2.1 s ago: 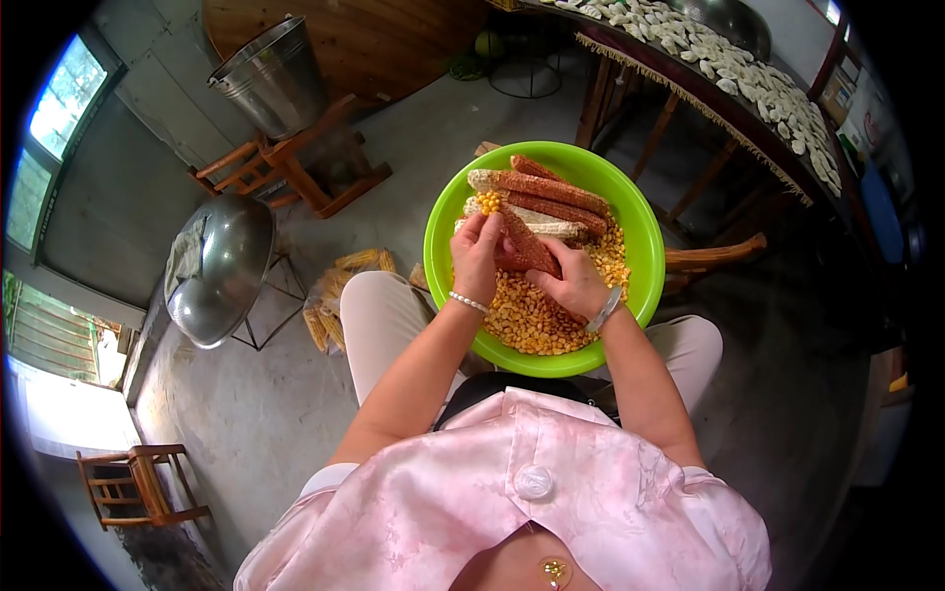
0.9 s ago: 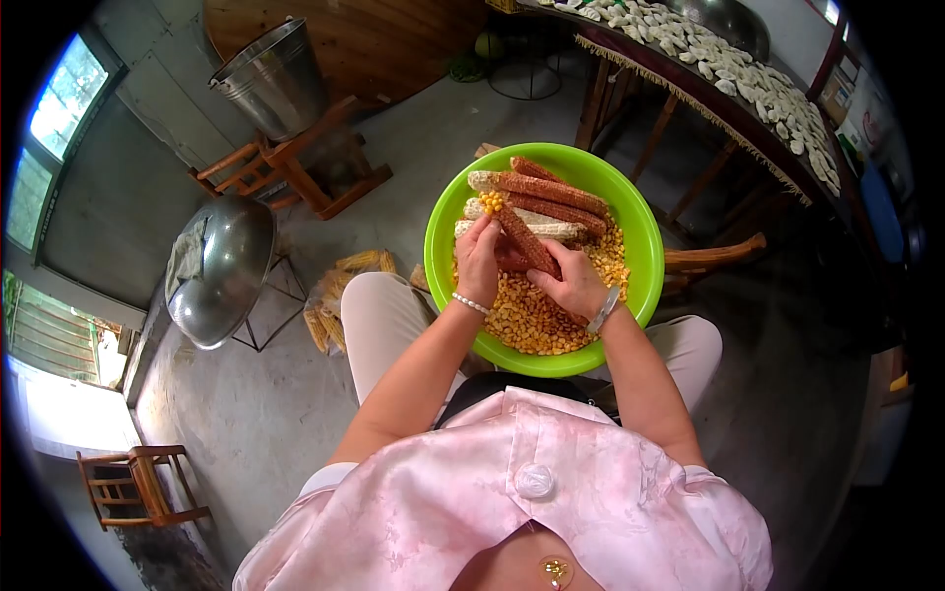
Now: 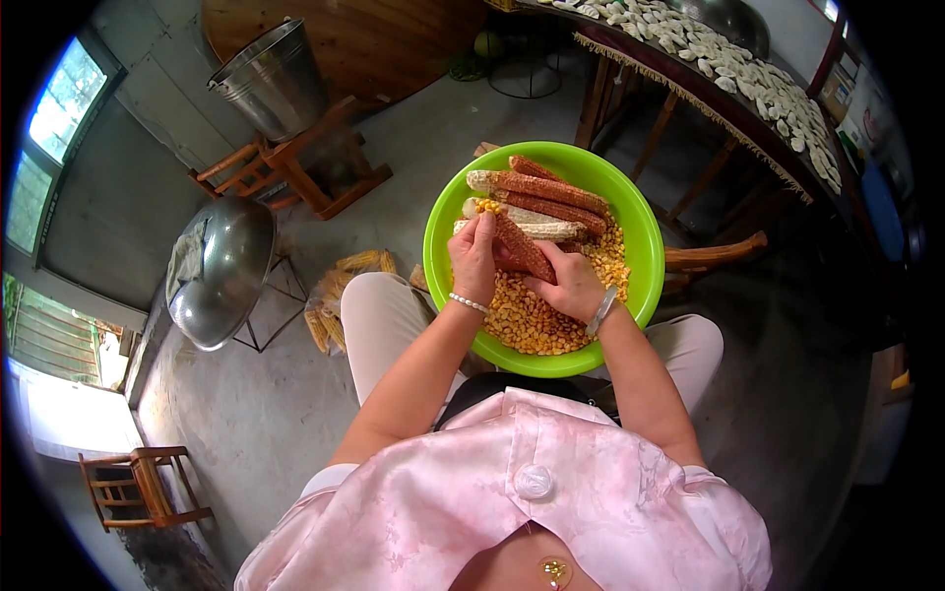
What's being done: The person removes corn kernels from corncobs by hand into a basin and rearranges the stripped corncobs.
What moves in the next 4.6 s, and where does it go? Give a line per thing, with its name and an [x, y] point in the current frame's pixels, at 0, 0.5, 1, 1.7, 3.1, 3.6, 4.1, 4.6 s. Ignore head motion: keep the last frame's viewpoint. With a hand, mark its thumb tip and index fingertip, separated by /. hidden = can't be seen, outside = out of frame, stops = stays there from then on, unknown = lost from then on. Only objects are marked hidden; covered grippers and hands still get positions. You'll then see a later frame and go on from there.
left hand: [484, 212]/[502, 217] [487, 218]/[504, 213] [486, 222]/[502, 210] [486, 213]/[500, 221] [492, 216]/[502, 222] [465, 210]/[494, 216] [462, 212]/[488, 218] [469, 213]/[489, 216]

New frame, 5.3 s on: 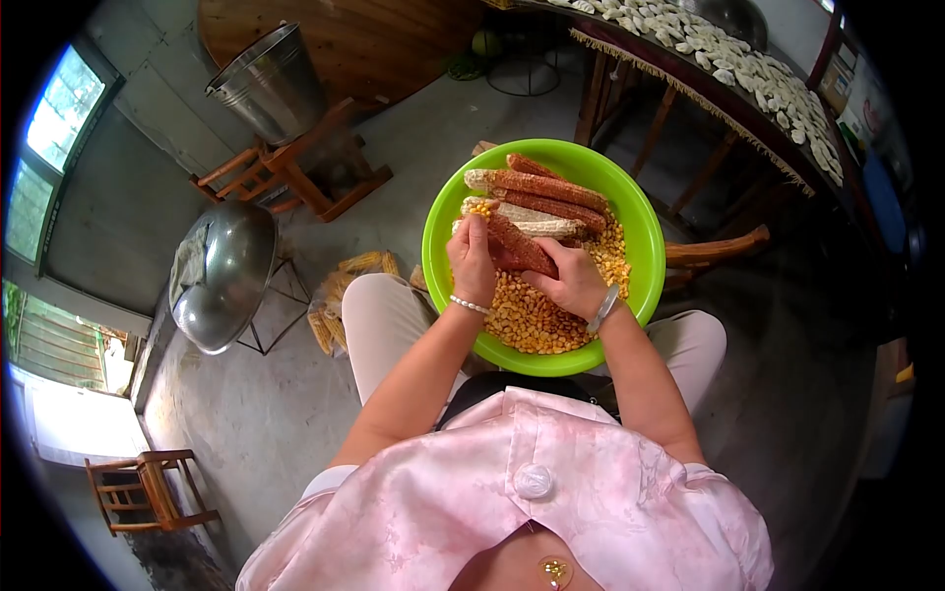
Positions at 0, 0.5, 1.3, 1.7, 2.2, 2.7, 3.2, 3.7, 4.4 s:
left hand: [476, 213]/[497, 207] [472, 213]/[500, 213] [485, 214]/[500, 218] [486, 214]/[502, 217] [486, 217]/[501, 214] [481, 218]/[496, 216] [474, 213]/[500, 221] [481, 218]/[500, 210] [481, 216]/[499, 230]

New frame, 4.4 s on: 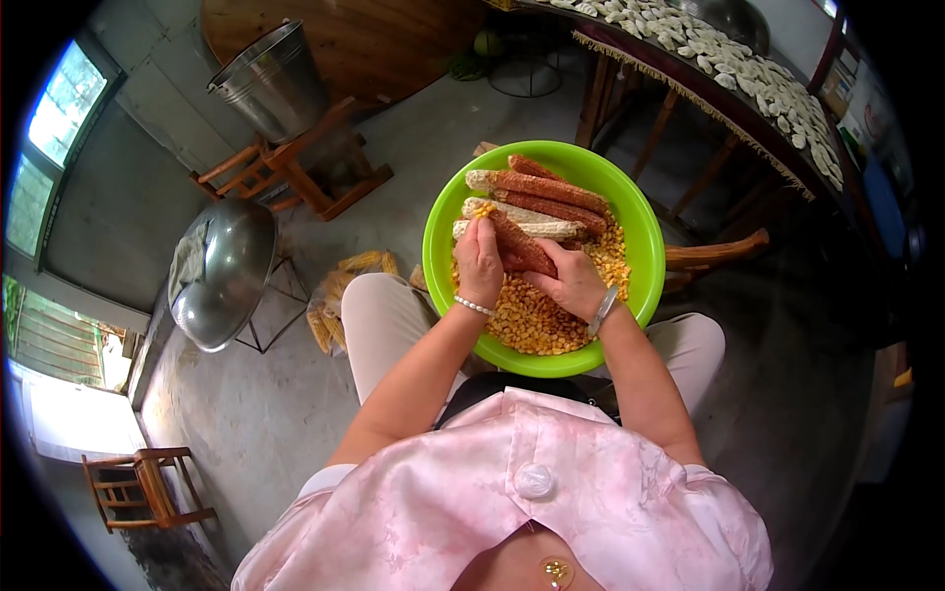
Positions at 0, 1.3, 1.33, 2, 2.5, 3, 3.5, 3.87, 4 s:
left hand: [482, 217]/[500, 231] [477, 217]/[498, 214] [477, 217]/[498, 214] [466, 213]/[491, 222] [464, 215]/[492, 223] [477, 217]/[491, 212] [484, 215]/[498, 229] stops

